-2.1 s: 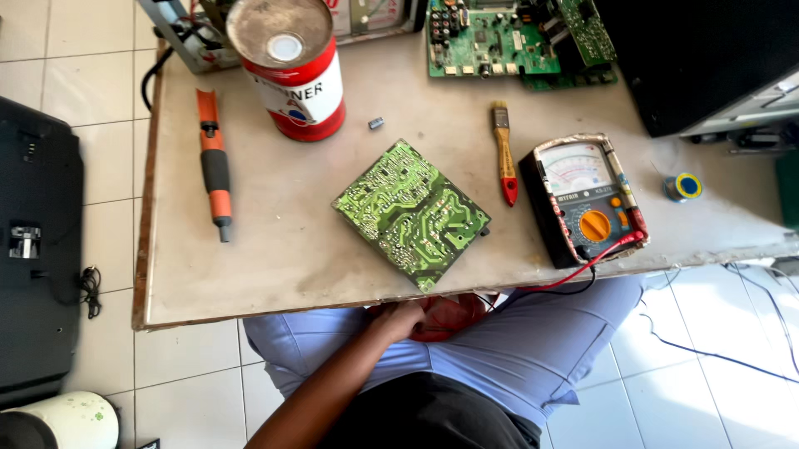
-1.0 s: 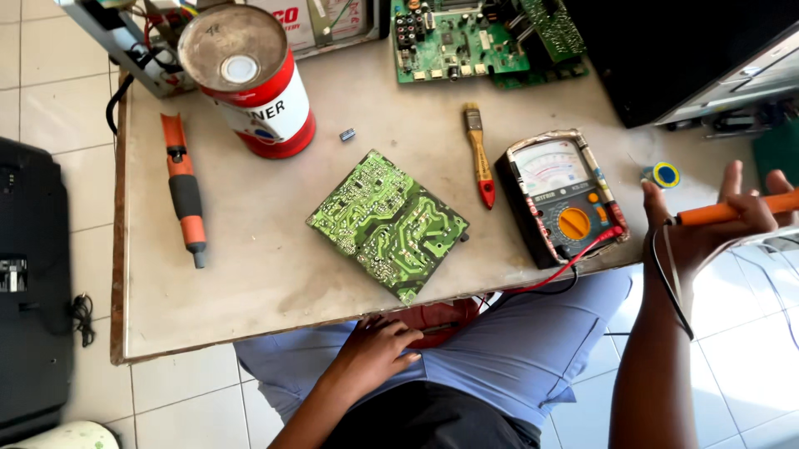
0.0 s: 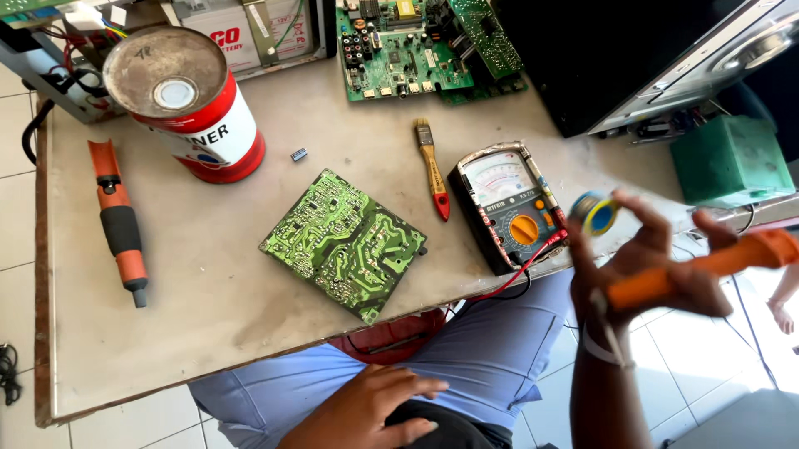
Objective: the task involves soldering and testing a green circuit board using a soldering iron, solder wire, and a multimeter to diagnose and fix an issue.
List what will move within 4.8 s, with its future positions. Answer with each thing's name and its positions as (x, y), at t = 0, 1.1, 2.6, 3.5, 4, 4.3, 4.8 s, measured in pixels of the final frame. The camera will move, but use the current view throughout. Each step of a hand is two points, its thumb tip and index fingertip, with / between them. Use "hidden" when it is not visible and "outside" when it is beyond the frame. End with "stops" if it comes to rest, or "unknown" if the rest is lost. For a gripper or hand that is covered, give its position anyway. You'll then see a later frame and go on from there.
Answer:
orange soldering iron: (749, 254) (506, 310) (485, 290) (482, 280) stops
blue and yellow solder wire spool: (594, 213) (382, 355) (305, 299) (323, 312) stops
left hand: (431, 427)/(441, 383) (414, 375)/(401, 341) (331, 288)/(317, 270) (347, 299)/(334, 276) stops
right hand: (623, 240)/(677, 256) (433, 352)/(495, 381) (515, 291)/(509, 280) (513, 266)/(504, 272) (508, 263)/(502, 273) stops

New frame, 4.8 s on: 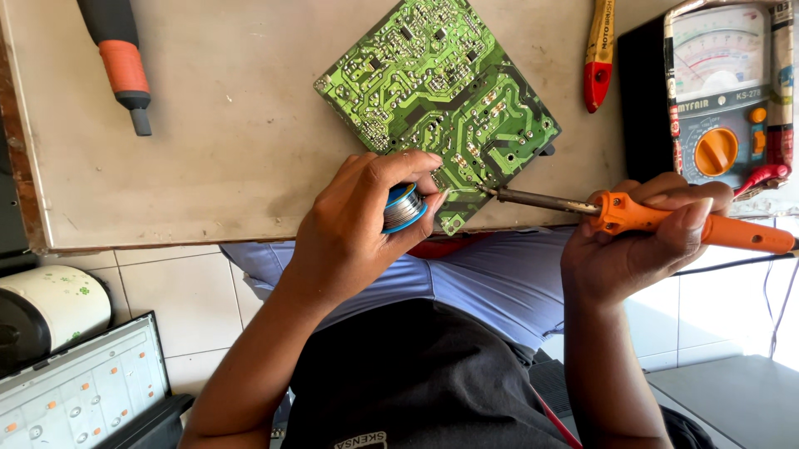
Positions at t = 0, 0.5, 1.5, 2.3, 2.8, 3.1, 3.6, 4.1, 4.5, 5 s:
orange soldering iron: (627, 213) (627, 213) (628, 213) (627, 212) (624, 209) (625, 212) (624, 218) (611, 240) (561, 290) (570, 288)
right hand: (699, 205)/(664, 212) (701, 205)/(663, 211) (696, 202)/(655, 209) (689, 202)/(647, 207) (694, 202)/(653, 203) (691, 205)/(653, 208) (668, 212)/(653, 218) (642, 255)/(651, 250) (559, 340)/(579, 324) (578, 319)/(589, 306)

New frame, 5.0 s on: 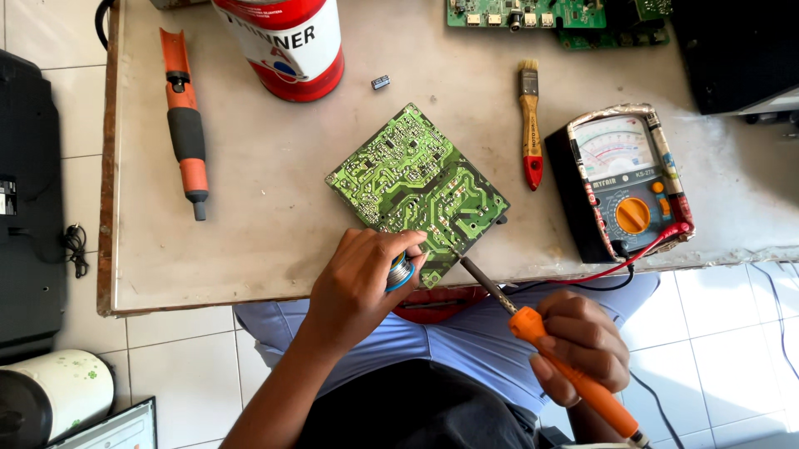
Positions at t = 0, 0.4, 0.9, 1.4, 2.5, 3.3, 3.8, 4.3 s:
orange soldering iron: (534, 331) (526, 330) (514, 339) (571, 326) (552, 317) outside (740, 159) (726, 178)
right hand: (543, 358)/(551, 346) (533, 360)/(542, 349) (514, 379)/(526, 370) (607, 343)/(605, 338) (560, 321)/(568, 332) outside (787, 203)/(731, 167) outside/(728, 186)

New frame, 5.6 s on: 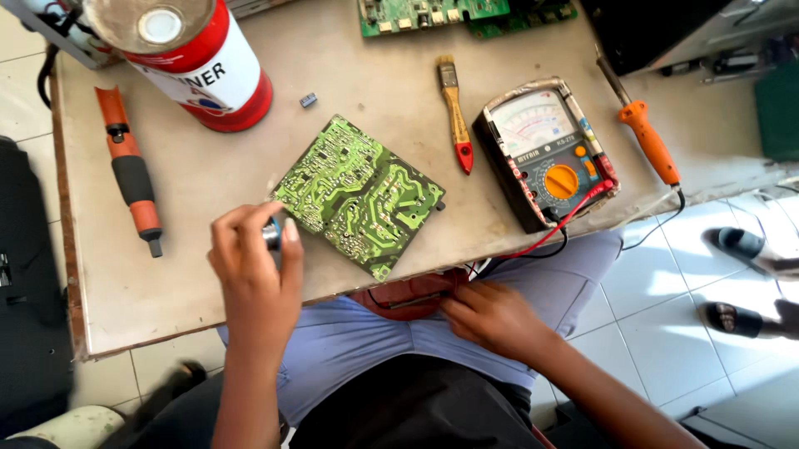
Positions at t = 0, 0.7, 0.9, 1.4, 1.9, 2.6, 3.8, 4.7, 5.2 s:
red-tipped multimeter probe: hidden hidden hidden (447, 387) (460, 338) (463, 351) (348, 409) (258, 280) (261, 273)
black-tipped multimeter probe: hidden hidden hidden (492, 366) (522, 283) (505, 305) (788, 306) (662, 172) (685, 189)
left hand: (291, 230)/(284, 206) (296, 231)/(258, 200) (264, 261)/(235, 250) (431, 404)/(438, 349) (401, 342)/(428, 323) (407, 343)/(368, 298) (334, 443)/(348, 430) (264, 259)/(280, 242) (275, 252)/(267, 232)
right hand: (454, 325)/(451, 307) (401, 305)/(402, 286) (424, 318)/(420, 318) (504, 389)/(506, 380) (522, 314)/(519, 312) (504, 343)/(508, 340) outside/(749, 195) (631, 151)/(651, 140) (668, 143)/(674, 155)

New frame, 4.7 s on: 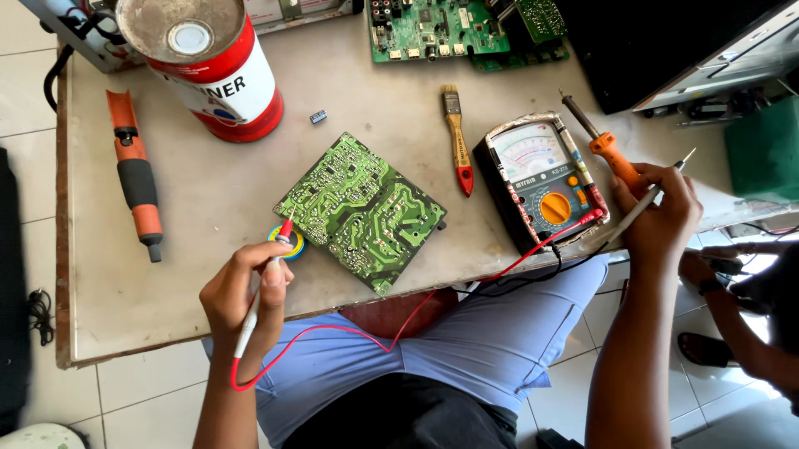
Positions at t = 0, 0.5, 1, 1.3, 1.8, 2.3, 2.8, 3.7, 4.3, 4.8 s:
red-tipped multimeter probe: (261, 289) (263, 282) (239, 285) (254, 277) (272, 279) (268, 285) (302, 286) (325, 273) stops
black-tipped multimeter probe: (644, 203) (667, 220) (648, 208) (647, 212) (658, 219) (586, 340) (401, 218) (412, 222) (462, 221) (445, 210)
left hand: (269, 268)/(284, 252) (278, 262)/(271, 242) (240, 267)/(232, 228) (265, 250)/(240, 221) (283, 254)/(270, 228) (288, 254)/(277, 228) (315, 258)/(316, 236) (335, 239)/(333, 217) stops
right hand: (616, 183)/(635, 174) (652, 177)/(656, 189) (632, 168)/(645, 184) (629, 173)/(645, 189) (668, 182)/(655, 183) (594, 322)/(571, 250) (359, 193)/(362, 182) (372, 192)/(372, 189) (416, 192)/(418, 200) (402, 180)/(405, 201)

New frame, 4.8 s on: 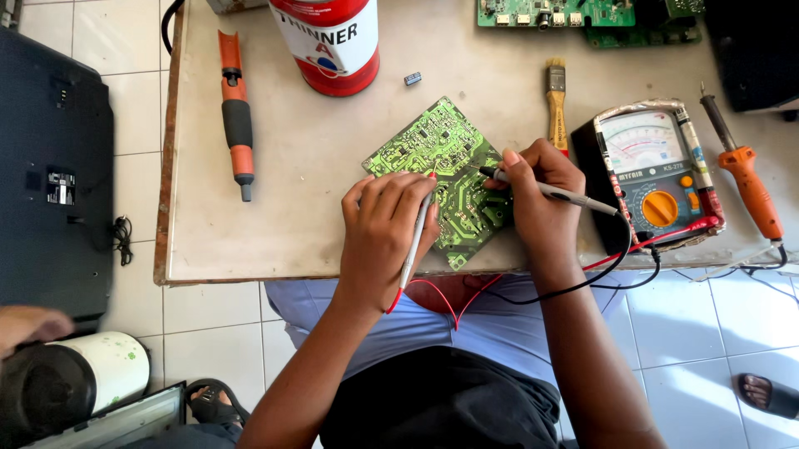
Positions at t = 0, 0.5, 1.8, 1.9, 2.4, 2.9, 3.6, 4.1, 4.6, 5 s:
black-tipped multimeter probe: (549, 191) (544, 192) (537, 198) (535, 198) (508, 182) (516, 191) (514, 193) (522, 182) stops
right hand: (507, 152)/(504, 175) (503, 152)/(501, 178) (487, 158)/(496, 160) (485, 159)/(495, 161) (468, 173)/(480, 140) (480, 174)/(477, 161) (477, 176)/(476, 163) (493, 161)/(491, 149) stops

